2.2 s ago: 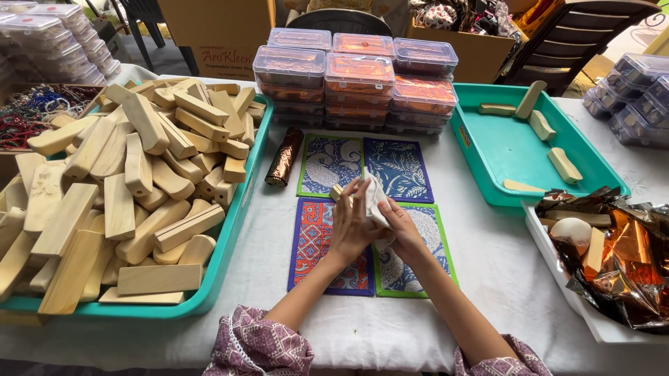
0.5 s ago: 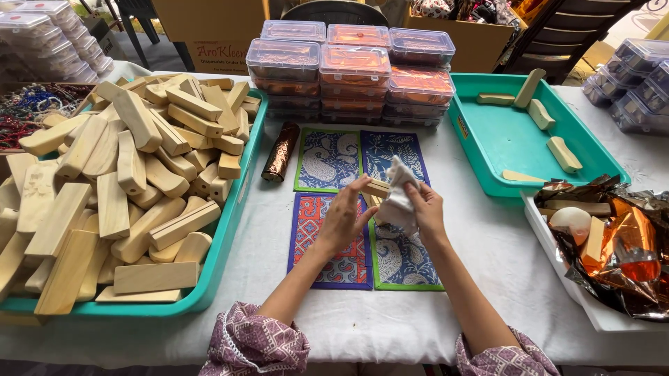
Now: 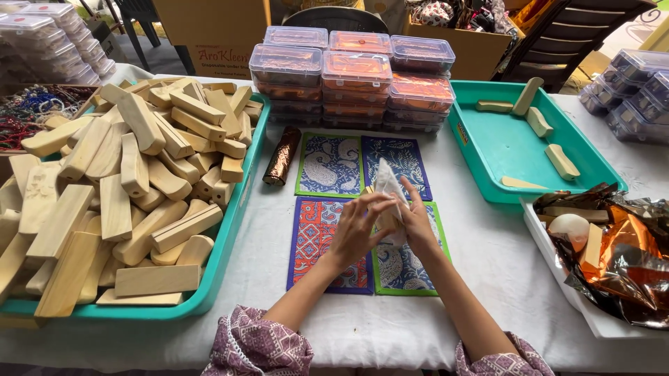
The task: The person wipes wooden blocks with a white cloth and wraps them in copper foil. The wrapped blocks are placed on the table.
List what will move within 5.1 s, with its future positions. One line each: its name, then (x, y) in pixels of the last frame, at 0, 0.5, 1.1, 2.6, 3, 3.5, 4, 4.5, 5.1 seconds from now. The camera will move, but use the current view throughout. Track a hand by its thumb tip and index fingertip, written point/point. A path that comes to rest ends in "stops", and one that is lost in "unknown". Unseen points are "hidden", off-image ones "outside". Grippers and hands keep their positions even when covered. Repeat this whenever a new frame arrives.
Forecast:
white cloth: (389, 188) (396, 197) (406, 181) (382, 196) (399, 196) (403, 182) (380, 195) (511, 160) (520, 200)
wooden block: (385, 214) (382, 205) (402, 221) (367, 194) (388, 201) (399, 215) (364, 200) (359, 196) (362, 207)
wooden block: (369, 193) (369, 193) (369, 193) (369, 193) (369, 193) (369, 193) (369, 193) (369, 193) (367, 212)
left hand: (396, 236)/(392, 199) (373, 208)/(352, 179) (405, 243)/(393, 200) (386, 223)/(366, 179) (380, 211)/(370, 196) (395, 234)/(401, 209) (388, 226)/(358, 182) (384, 218)/(348, 178) (369, 228)/(353, 185)
right hand: (397, 194)/(406, 177) (400, 190)/(394, 188) (417, 185)/(412, 180) (384, 198)/(376, 197) (413, 186)/(403, 185) (413, 185)/(404, 183) (381, 199)/(374, 199) (485, 174)/(511, 162) (375, 208)/(383, 188)

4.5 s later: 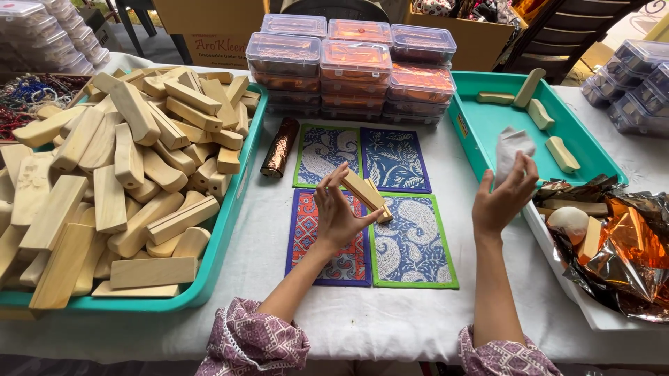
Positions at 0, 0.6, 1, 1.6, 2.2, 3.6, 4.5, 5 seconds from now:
white cloth: (512, 155) (521, 195) (521, 195) (521, 195) (521, 195) (521, 195) (530, 188) (521, 159)
wooden block: (359, 190) (361, 201) (362, 201) (365, 203) (383, 189) (368, 182) (379, 206) (379, 206)
wooden block: (379, 204) (371, 204) (371, 201) (371, 200) (390, 183) (376, 183) (381, 198) (380, 198)
left hand: (384, 213)/(348, 172) (369, 223)/(353, 179) (381, 227)/(354, 176) (383, 228)/(363, 178) (382, 217)/(373, 196) (367, 204)/(343, 183) (363, 215)/(353, 188) (363, 215)/(354, 188)
right hand: (485, 170)/(512, 157) (375, 203)/(383, 183) (382, 204)/(383, 187) (377, 207)/(378, 187) (391, 195)/(400, 174) (406, 186)/(425, 163) (478, 194)/(502, 176) (458, 187)/(496, 159)

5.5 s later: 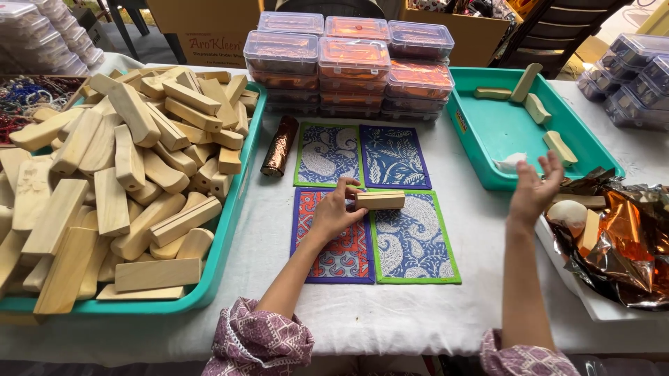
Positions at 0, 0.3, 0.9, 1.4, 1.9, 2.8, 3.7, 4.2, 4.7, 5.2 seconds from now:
copper foil sheet: hidden hidden hidden hidden hidden (666, 202) (540, 163) (454, 137) (397, 166) (363, 175)
left hand: (365, 212)/(355, 184) (363, 210)/(354, 183) (362, 211)/(354, 185) (362, 211)/(354, 185) (362, 211)/(354, 185) (361, 211)/(352, 184) (363, 211)/(354, 185) (377, 211)/(352, 165) (351, 180)/(347, 182) (338, 177)/(349, 180)
right hand: (520, 160)/(550, 149) (580, 213)/(595, 201) outside outside (650, 220)/(664, 222) (661, 208)/(665, 211) unknown

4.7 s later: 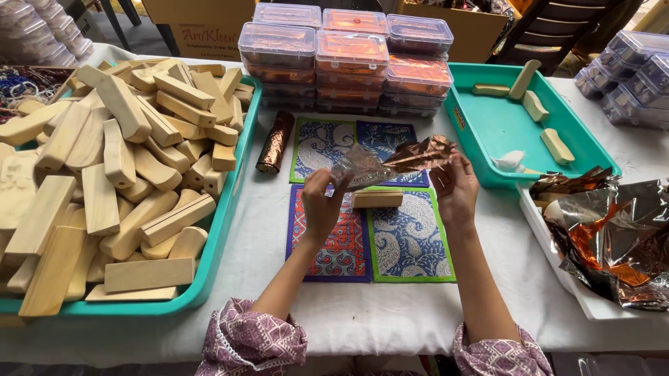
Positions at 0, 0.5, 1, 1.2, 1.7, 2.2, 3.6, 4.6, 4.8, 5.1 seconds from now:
wooden block: (377, 202) (377, 202) (377, 202) (377, 202) (377, 202) (377, 202) hidden (390, 199) (408, 174) (430, 155)
wooden block: (377, 194) (377, 194) (377, 194) (377, 194) (377, 194) (377, 194) hidden hidden (413, 168) (439, 150)
copper foil sheet: (395, 162) (361, 171) (380, 206) (384, 210) (386, 198) (345, 142) (373, 169) (356, 178) (358, 185) (366, 189)
left hand: (349, 176)/(345, 178) (336, 173)/(347, 176) (335, 173)/(332, 160) (338, 176)/(335, 171) (339, 173)/(334, 168) (312, 161)/(291, 146) (334, 173)/(321, 158) (331, 180)/(318, 161) (337, 195)/(322, 167) (342, 209)/(338, 185)
right hand: (462, 158)/(454, 152) (417, 175)/(421, 150) (418, 177)/(417, 171) (418, 177)/(416, 173) (430, 168)/(427, 158) (430, 166)/(434, 146) (392, 199)/(401, 153) (390, 208)/(389, 193) (410, 188)/(419, 168) (429, 168)/(451, 152)

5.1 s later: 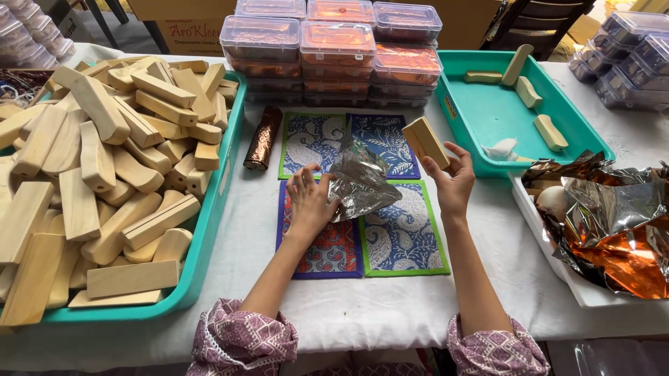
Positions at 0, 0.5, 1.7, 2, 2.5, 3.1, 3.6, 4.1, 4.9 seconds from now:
wooden block: (422, 146) (391, 158) (361, 201) (359, 199) (361, 199) (369, 197) (370, 197) (366, 196) (362, 196)
wooden block: (432, 141) (398, 151) (361, 192) (359, 191) (361, 191) (370, 190) (370, 190) (367, 188) (362, 189)
copper foil sheet: (360, 183) (363, 180) (360, 171) (360, 171) (360, 171) (360, 167) (359, 164) (360, 165) (356, 170)
left hand: (337, 204)/(331, 180) (346, 207)/(337, 178) (350, 211)/(347, 182) (348, 210)/(346, 182) (347, 211)/(347, 183) (362, 226)/(352, 210) (362, 212)/(352, 207) (362, 221)/(358, 178) (343, 204)/(330, 168)
right hand: (423, 159)/(444, 143) (400, 176)/(411, 156) (371, 210)/(371, 186) (372, 216)/(371, 186) (372, 213)/(372, 187) (373, 213)/(372, 186) (371, 215)/(373, 187) (378, 211)/(376, 190) (376, 209)/(375, 190)

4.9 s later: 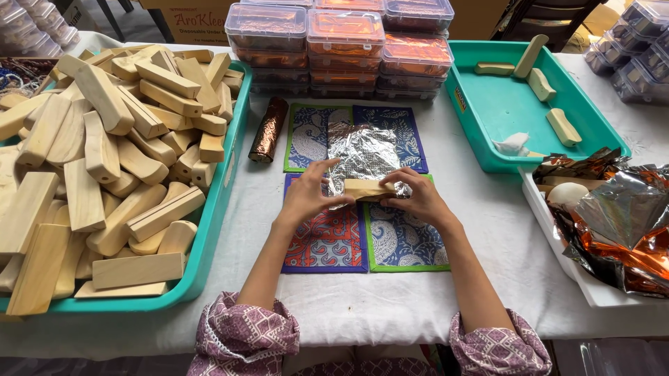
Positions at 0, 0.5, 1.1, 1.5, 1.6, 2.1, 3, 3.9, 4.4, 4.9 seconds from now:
left hand: (349, 199)/(336, 162) (340, 189)/(326, 168) (359, 208)/(358, 176) (354, 205)/(357, 181) (353, 206)/(358, 179) (355, 204)/(352, 182) (323, 171)/(316, 142) (359, 201)/(361, 180) (361, 204)/(357, 180) (360, 205)/(352, 181)
right hand: (382, 204)/(381, 185) (382, 204)/(380, 181) (382, 204)/(376, 180) (382, 204)/(378, 179) (382, 205)/(379, 180) (384, 200)/(382, 185) (384, 186)/(388, 192) (372, 199)/(377, 171) (375, 205)/(374, 182) (373, 200)/(376, 178)

